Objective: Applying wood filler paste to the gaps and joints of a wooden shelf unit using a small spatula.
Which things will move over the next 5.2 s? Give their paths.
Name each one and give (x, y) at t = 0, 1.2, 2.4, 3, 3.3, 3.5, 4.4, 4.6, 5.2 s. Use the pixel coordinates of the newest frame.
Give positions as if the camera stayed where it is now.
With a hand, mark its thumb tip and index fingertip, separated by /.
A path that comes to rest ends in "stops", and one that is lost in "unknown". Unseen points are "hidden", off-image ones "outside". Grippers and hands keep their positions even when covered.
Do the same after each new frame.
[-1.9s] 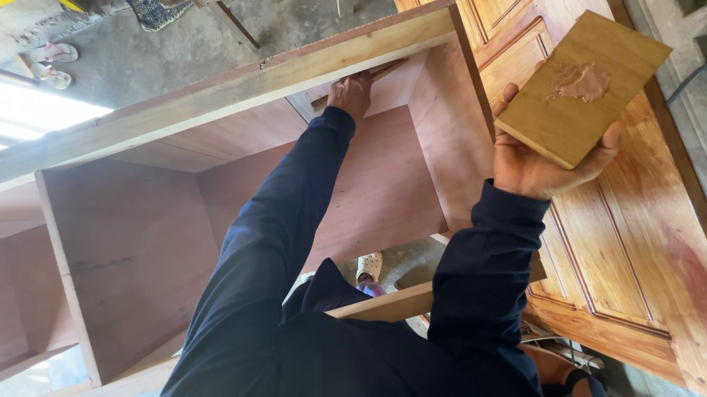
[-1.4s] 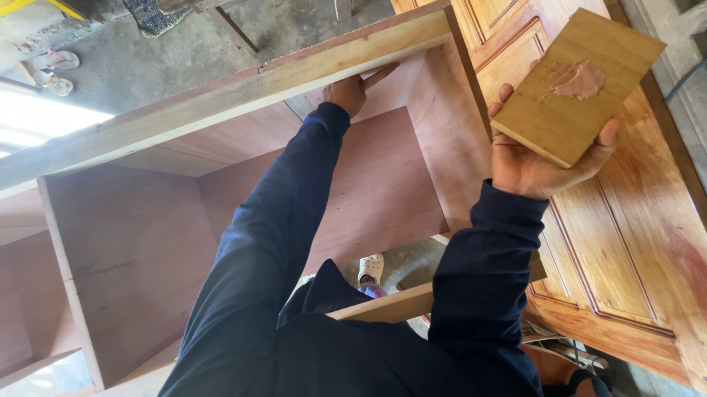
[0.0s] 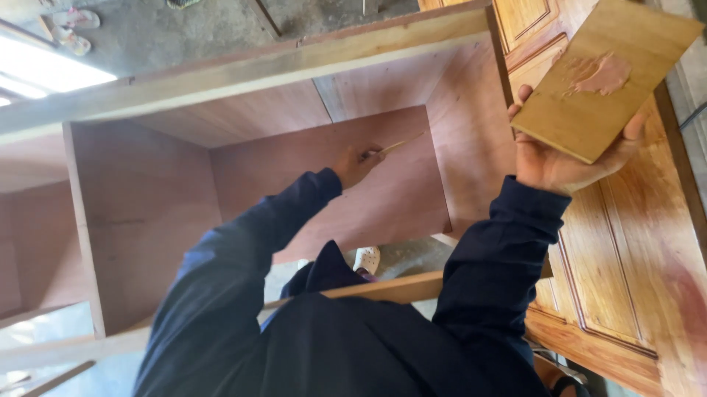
small wooden spatula: (376, 154) (387, 67) (389, 62) (389, 64) (386, 66) (389, 69) (385, 57) stops
wooden board with filler paste: (606, 77) (623, 69) (610, 63) (606, 66) (606, 62) (605, 61) (614, 56) stops
left hand: (381, 156)/(382, 152) (386, 65)/(407, 52) (394, 64)/(408, 43) (394, 66)/(406, 50) (390, 69)/(400, 58) (392, 67)/(403, 55) (400, 59)/(406, 44) (402, 58)/(405, 42) (403, 54)/(412, 40)
right hand: (638, 120)/(602, 70) (664, 105)/(623, 52) (651, 99)/(609, 49) (644, 102)/(603, 50) (643, 99)/(607, 48) (645, 94)/(613, 44) (652, 92)/(611, 46) stops

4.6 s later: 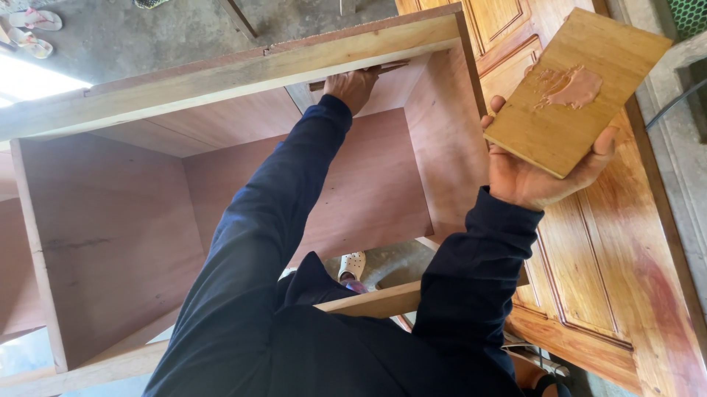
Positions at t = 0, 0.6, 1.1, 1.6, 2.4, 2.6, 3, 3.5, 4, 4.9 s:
small wooden spatula: (358, 76) (355, 76) (363, 74) (361, 73) (314, 163) (272, 222) (266, 287) (273, 293) (275, 282) (263, 284)
wooden board with filler paste: (578, 92) (573, 92) (574, 92) (578, 92) (590, 80) (588, 82) (610, 100) (656, 165) outside hidden
left hand: (373, 77)/(376, 60) (374, 74)/(382, 60) (375, 76)/(384, 61) (375, 76)/(384, 61) (329, 171)/(338, 163) (292, 230)/(288, 229) (284, 286)/(285, 271) (290, 294)/(286, 272) (288, 284)/(289, 263) (286, 283)/(287, 269)
right hand: (614, 133)/(575, 81) (613, 130)/(575, 78) (614, 131)/(571, 82) (619, 133)/(584, 76) (624, 122)/(588, 69) (628, 120)/(586, 66) (647, 148)/(607, 74) (681, 227)/(653, 140) outside unknown

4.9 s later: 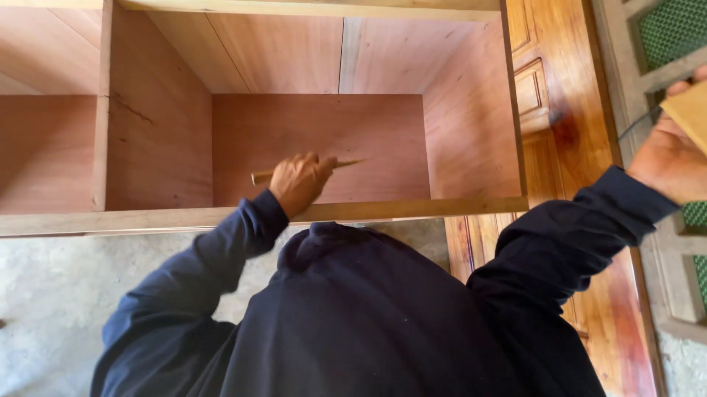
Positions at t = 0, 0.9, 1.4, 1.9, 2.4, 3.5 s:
small wooden spatula: (307, 170) (388, 38) (387, 30) (389, 23) (389, 28) (374, 82)
wooden board with filler paste: hidden (627, 20) (633, 31) (630, 29) (635, 29) (604, 30)
left hand: (329, 173)/(332, 162) (402, 42)/(408, 39) (399, 31)/(406, 29) (399, 27)/(410, 18) (406, 26)/(409, 21) (389, 93)/(389, 95)

